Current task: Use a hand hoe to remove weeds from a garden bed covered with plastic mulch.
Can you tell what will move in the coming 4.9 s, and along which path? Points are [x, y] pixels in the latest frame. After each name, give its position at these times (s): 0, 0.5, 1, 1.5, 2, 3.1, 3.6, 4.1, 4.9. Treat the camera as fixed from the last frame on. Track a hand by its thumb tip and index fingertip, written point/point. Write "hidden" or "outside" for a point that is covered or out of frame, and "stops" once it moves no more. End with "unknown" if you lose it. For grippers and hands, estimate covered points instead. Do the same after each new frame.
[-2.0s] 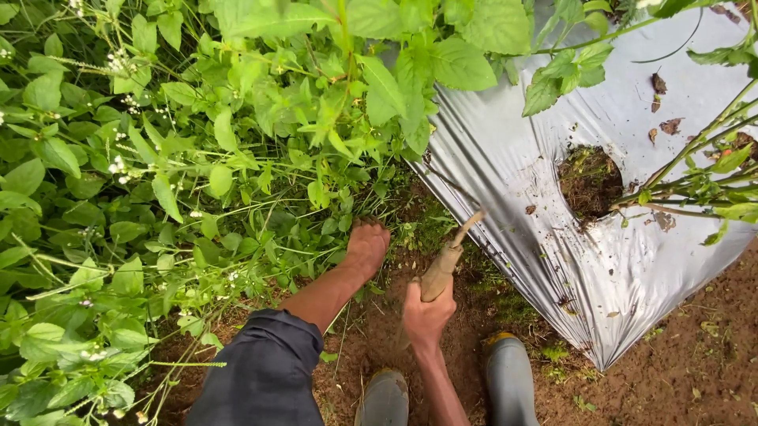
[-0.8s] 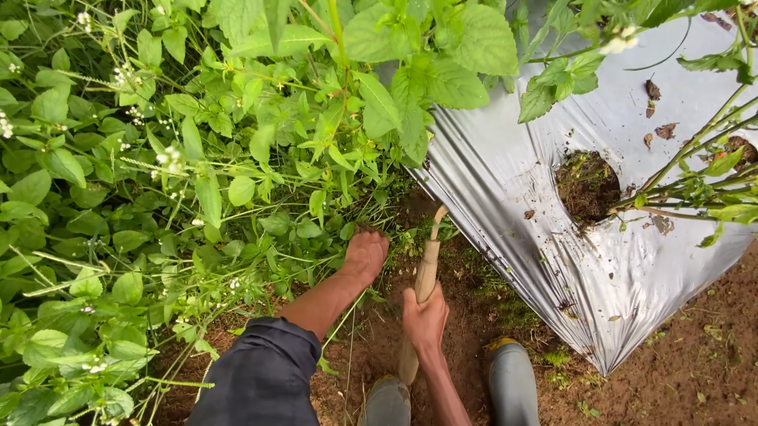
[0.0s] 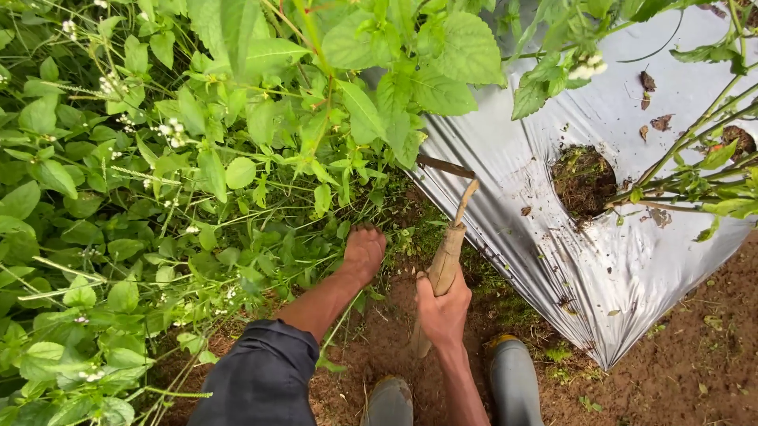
hand hoe with wooden handle: [445, 260] [432, 293] [446, 307] [424, 306] [418, 305] [416, 286] [415, 300] [411, 301] [428, 270]
leafy weed stem with white flowers: [341, 322] [382, 331] [316, 353] hidden hidden hidden hidden hidden hidden
left hand: [377, 252]/[373, 248] [387, 257]/[374, 250] [388, 242]/[387, 226] [387, 252]/[395, 255] [380, 264]/[377, 245] [366, 264]/[368, 258] [363, 257]/[365, 252] [363, 265]/[370, 262] [366, 267]/[370, 251]
right hand: [425, 280]/[424, 278] [420, 306]/[420, 305] [433, 318]/[435, 313] [410, 317]/[416, 317] [400, 319]/[407, 322] [402, 301]/[405, 298] [404, 311]/[409, 312] [399, 312]/[402, 315] [415, 256]/[417, 264]

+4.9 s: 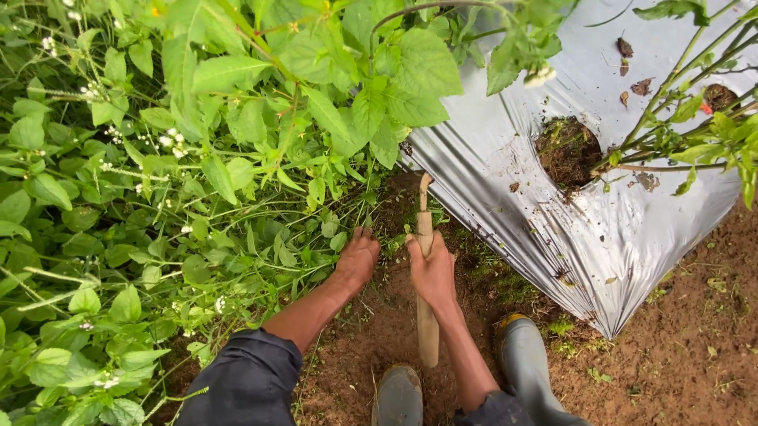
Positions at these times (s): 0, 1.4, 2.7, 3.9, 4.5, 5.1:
hand hoe with wooden handle: [425, 254] [416, 262] [433, 300] [427, 294] [428, 300] [424, 290]
left hand: [366, 259]/[370, 243] [373, 248]/[373, 230] [371, 247]/[375, 239] [384, 245]/[391, 242] [375, 251]/[381, 243] [375, 253]/[374, 261]
right hand: [411, 242]/[413, 249] [407, 243]/[404, 255] [425, 286]/[421, 294] [419, 282]/[416, 287] [421, 284]/[418, 293] [420, 276]/[413, 283]

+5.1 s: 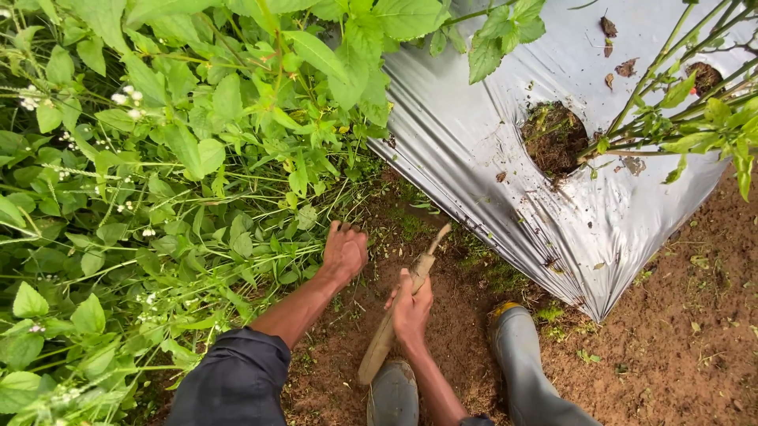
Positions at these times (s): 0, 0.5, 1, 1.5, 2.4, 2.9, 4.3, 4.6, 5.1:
hand hoe with wooden handle: [412, 286] [410, 292] [416, 286] [405, 294] [404, 298] [403, 293] [402, 280] [402, 285] [394, 301]
left hand: [362, 249]/[361, 257] [357, 248]/[358, 255] [365, 246]/[363, 254] [367, 254]/[364, 255] [344, 265]/[353, 259] [363, 268]/[353, 255] [362, 253]/[361, 262] stops
right hand: [407, 272]/[401, 280] [408, 274]/[403, 285] [414, 271]/[409, 276] [395, 281]/[393, 289] [397, 282]/[396, 291] [397, 274]/[395, 284] [392, 266]/[392, 276] [393, 265]/[390, 275] [387, 280]/[388, 291]

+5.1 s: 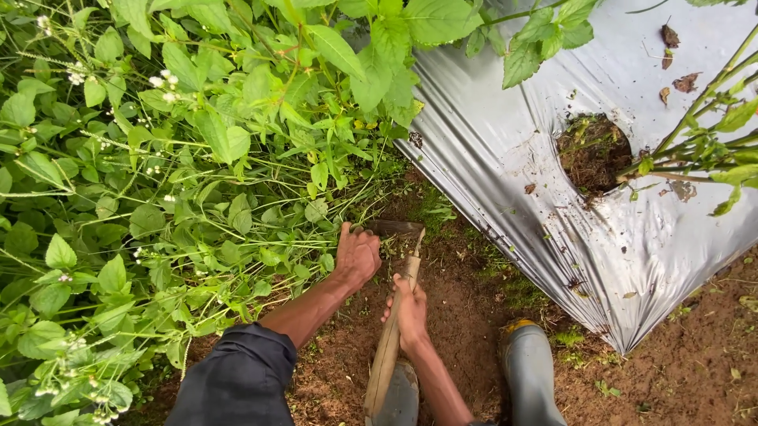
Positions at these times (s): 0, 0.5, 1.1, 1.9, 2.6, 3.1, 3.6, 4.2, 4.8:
hand hoe with wooden handle: [402, 301] [385, 319] [418, 268] [412, 270] [414, 256] [424, 257] [419, 261] stops
left hand: [379, 248]/[373, 260] [359, 244]/[366, 253] [373, 259]/[371, 231] [362, 227]/[368, 244] [377, 230]/[370, 236] [373, 235]/[370, 247] [376, 245]/[373, 255] stops
right hand: [397, 278]/[397, 290] [384, 295]/[379, 301] [406, 258]/[409, 260] [403, 264]/[406, 265] [399, 264]/[406, 258] [411, 260]/[414, 256] [405, 262]/[411, 255] [404, 267]/[405, 262] [405, 266]/[408, 262]

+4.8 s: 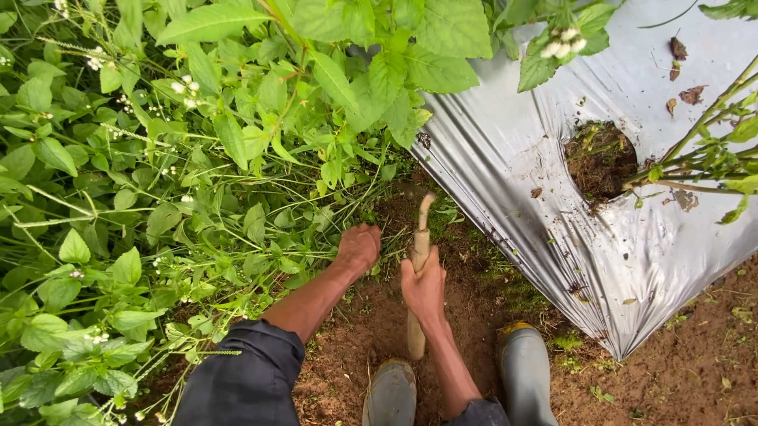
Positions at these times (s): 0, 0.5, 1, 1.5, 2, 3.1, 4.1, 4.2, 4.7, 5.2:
hand hoe with wooden handle: [419, 263] [419, 280] [400, 270] [395, 281] [393, 288] [398, 274] [401, 282] [401, 278] [390, 302] [373, 317]
left hand: [381, 242]/[375, 251] [379, 262]/[373, 271] [369, 253]/[365, 252] [349, 244]/[353, 232] [352, 246]/[355, 223] [359, 255]/[355, 251] [355, 256]/[352, 258] [354, 254]/[350, 255] [361, 262]/[357, 263] [368, 241]/[381, 218]
right hand: [408, 266]/[411, 263] [408, 266]/[409, 270] [393, 242]/[392, 255] [392, 253]/[390, 269] [389, 256]/[386, 273] [409, 244]/[398, 257] [397, 261]/[392, 271] [398, 259]/[392, 267] [389, 270]/[383, 287] [376, 288]/[368, 301]

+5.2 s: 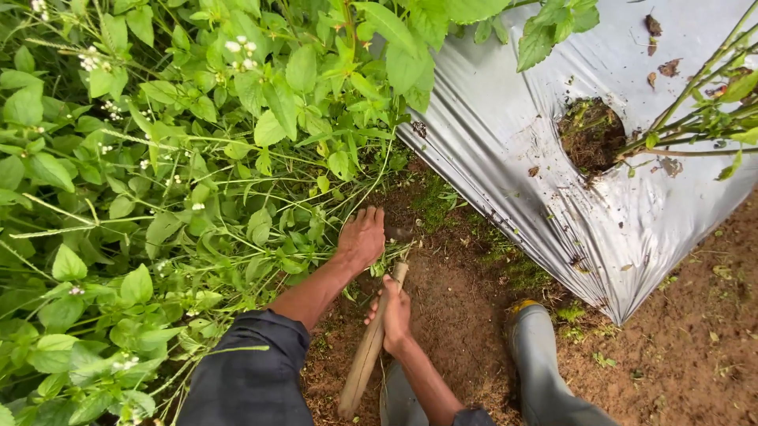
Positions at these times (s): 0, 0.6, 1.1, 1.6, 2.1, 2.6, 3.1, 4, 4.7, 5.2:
hand hoe with wooden handle: [385, 308] [383, 310] [399, 310] [412, 307] [404, 317] [389, 312] [412, 306] [423, 300] [412, 322] [418, 303]
left hand: [371, 234]/[381, 210] [366, 258]/[364, 260] [365, 270]/[357, 257] [387, 279]/[369, 259] [365, 260]/[371, 277] [363, 269]/[366, 267] [366, 277]/[365, 270] [389, 261]/[383, 261] [382, 264]/[374, 256] [383, 265]/[378, 259]
right hand: [386, 279]/[378, 293] [385, 275]/[382, 292] [397, 275]/[392, 293] [405, 277]/[401, 295] [397, 298]/[393, 311] [388, 277]/[385, 296] [415, 272]/[409, 289] [424, 269]/[419, 285] [415, 285]/[408, 301] [421, 268]/[416, 283]

